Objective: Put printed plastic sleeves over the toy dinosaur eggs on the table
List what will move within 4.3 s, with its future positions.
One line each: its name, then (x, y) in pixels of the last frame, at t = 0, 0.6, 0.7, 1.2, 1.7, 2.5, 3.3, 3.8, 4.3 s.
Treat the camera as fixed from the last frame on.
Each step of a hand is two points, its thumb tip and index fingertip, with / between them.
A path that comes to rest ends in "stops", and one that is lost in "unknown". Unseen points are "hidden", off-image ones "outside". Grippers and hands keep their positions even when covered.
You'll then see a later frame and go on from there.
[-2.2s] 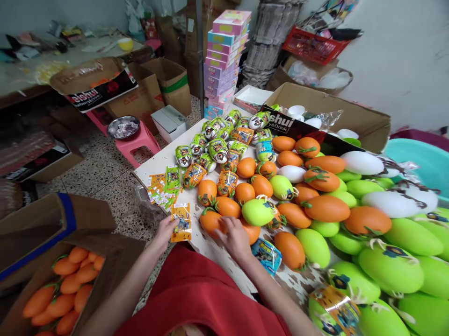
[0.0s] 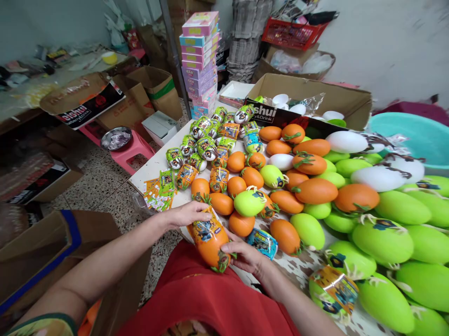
orange dinosaur egg: (212, 245) (220, 247) (220, 251) (222, 253) (218, 248) (217, 249) (180, 215) (191, 200) (200, 188)
orange printed sleeve: (206, 227) (221, 225) (225, 230) (225, 234) (220, 232) (218, 240) (180, 209) (191, 196) (200, 186)
orange dinosaur egg: (201, 189) (201, 189) (201, 189) (201, 189) (201, 189) (201, 189) (201, 189) (193, 212) (212, 228)
left hand: (215, 220)/(215, 222) (215, 233)/(223, 220) (219, 240)/(229, 222) (218, 247)/(226, 232) (218, 242)/(224, 229) (212, 247)/(221, 236) (183, 216)/(181, 209) unknown
right hand: (223, 251)/(211, 225) (232, 251)/(223, 222) (237, 246)/(226, 223) (233, 244)/(224, 230) (218, 257)/(223, 227) (223, 252)/(215, 237) (201, 200)/(209, 188) (191, 219)/(190, 202) (212, 236)/(214, 216)

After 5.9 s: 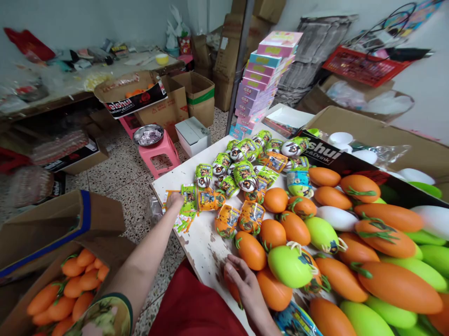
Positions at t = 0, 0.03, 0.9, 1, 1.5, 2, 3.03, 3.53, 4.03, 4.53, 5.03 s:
green printed sleeve: (187, 198) (187, 198) (180, 203) (182, 210) (208, 271) (232, 283) (243, 258) (247, 248) (258, 252) (268, 267) (265, 270)
white dinosaur egg: outside outside outside outside outside outside outside outside outside (276, 286) (262, 291)
left hand: (184, 194)/(180, 194) (183, 195)/(180, 195) (176, 201)/(174, 206) (179, 208)/(177, 215) (201, 259)/(197, 266) (236, 282)/(238, 281) unknown
right hand: (228, 264)/(226, 257) (229, 263)/(227, 257) (232, 269)/(231, 261) (230, 267)/(228, 259) (221, 277)/(223, 285) (238, 286)/(240, 291) outside unknown

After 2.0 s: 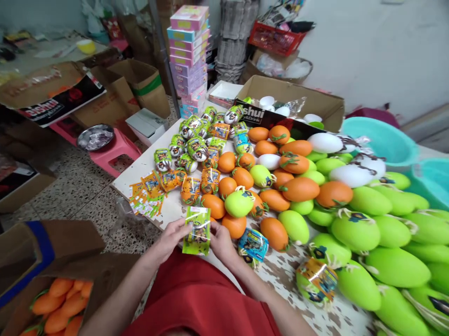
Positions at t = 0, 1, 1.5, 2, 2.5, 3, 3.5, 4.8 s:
green printed sleeve: (197, 231) (202, 210) (204, 201) (210, 201) (214, 205) (215, 209) (203, 213) (221, 234)
white dinosaur egg: (351, 175) (351, 175) (349, 176) (345, 177) (232, 220) (222, 228) (209, 227) (218, 252)
right hand: (200, 229)/(204, 234) (373, 156)/(389, 157) unknown

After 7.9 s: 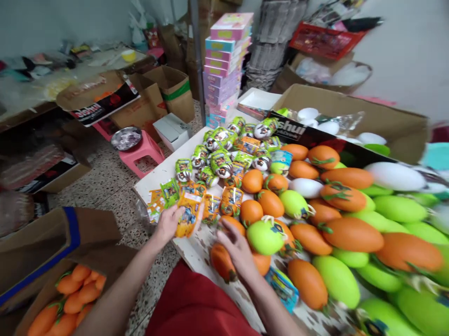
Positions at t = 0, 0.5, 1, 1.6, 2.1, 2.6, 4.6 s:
orange dinosaur egg: (223, 261) (223, 261) (221, 256) (227, 272) (219, 276) (224, 277) (223, 320)
orange printed sleeve: (188, 214) (225, 256) (185, 251) (185, 270) (195, 287) (197, 282) (226, 299)
left hand: (182, 208)/(179, 217) (216, 240)/(215, 243) (182, 244)/(183, 239) (183, 253)/(188, 247) (201, 261)/(203, 251) (199, 257)/(202, 249) (220, 303)/(229, 267)
right hand: (221, 233)/(220, 224) (230, 245)/(231, 252) (217, 276)/(222, 252) (240, 276)/(227, 265) (229, 297)/(234, 261) (241, 282)/(228, 271) (236, 298)/(222, 269)

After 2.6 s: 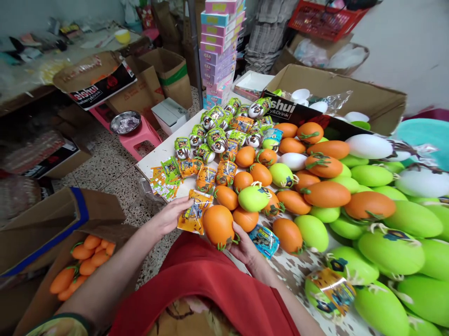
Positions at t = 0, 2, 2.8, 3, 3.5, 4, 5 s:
orange dinosaur egg: (218, 226) (215, 242) (215, 244) (215, 239) (212, 226) (221, 226) (222, 226)
orange printed sleeve: (195, 213) (216, 219) (218, 229) (217, 228) (212, 220) (220, 222) (222, 222)
left hand: (197, 202)/(200, 201) (212, 227)/(221, 210) (212, 238)/(219, 225) (210, 240)/(216, 224) (211, 230)/(212, 225) (168, 172)/(166, 174) (162, 174)/(160, 175)
right hand: (231, 224)/(221, 221) (225, 226)/(215, 214) (223, 239)/(217, 224) (222, 243)/(219, 225) (215, 226)/(217, 219) (222, 228)/(225, 224) (238, 233)/(243, 227)

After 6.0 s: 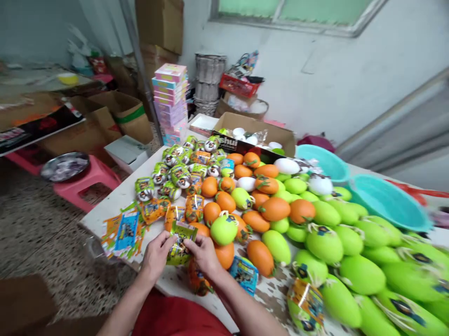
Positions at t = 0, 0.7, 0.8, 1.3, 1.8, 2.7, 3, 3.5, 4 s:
green printed sleeve: (181, 243) (216, 228) (219, 232) (203, 206) (191, 209) (212, 226) (206, 238) (207, 244) (219, 260)
white dinosaur egg: (246, 184) (246, 184) (246, 184) (248, 181) (245, 179) (223, 246) (213, 260) (206, 266) (211, 287)
left hand: (177, 235)/(172, 245) (200, 219)/(195, 230) (207, 223)/(199, 234) (190, 208)/(189, 204) (180, 213)/(175, 209) (208, 218)/(210, 220) (208, 227)/(210, 229) (201, 224)/(200, 211) (209, 274)/(212, 254)
right hand: (184, 238)/(184, 244) (224, 227)/(224, 233) (224, 227)/(223, 231) (248, 187)/(243, 184) (247, 180)/(246, 173) (235, 230)/(220, 231) (225, 258)/(211, 241) (217, 264)/(205, 240) (224, 264)/(210, 251)

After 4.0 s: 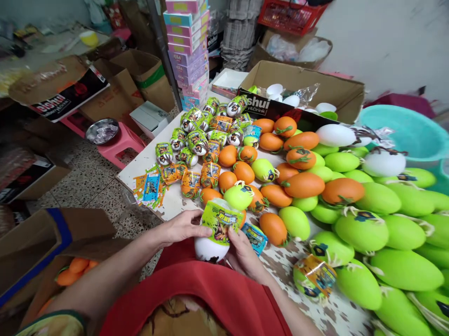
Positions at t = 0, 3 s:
green printed sleeve: (221, 222) (227, 110)
white dinosaur egg: (213, 243) (229, 116)
blue printed sleeve: (152, 186) (143, 179)
left hand: (212, 232)/(219, 217) (143, 179)/(145, 182)
right hand: (229, 227)/(218, 214) (203, 172)/(207, 168)

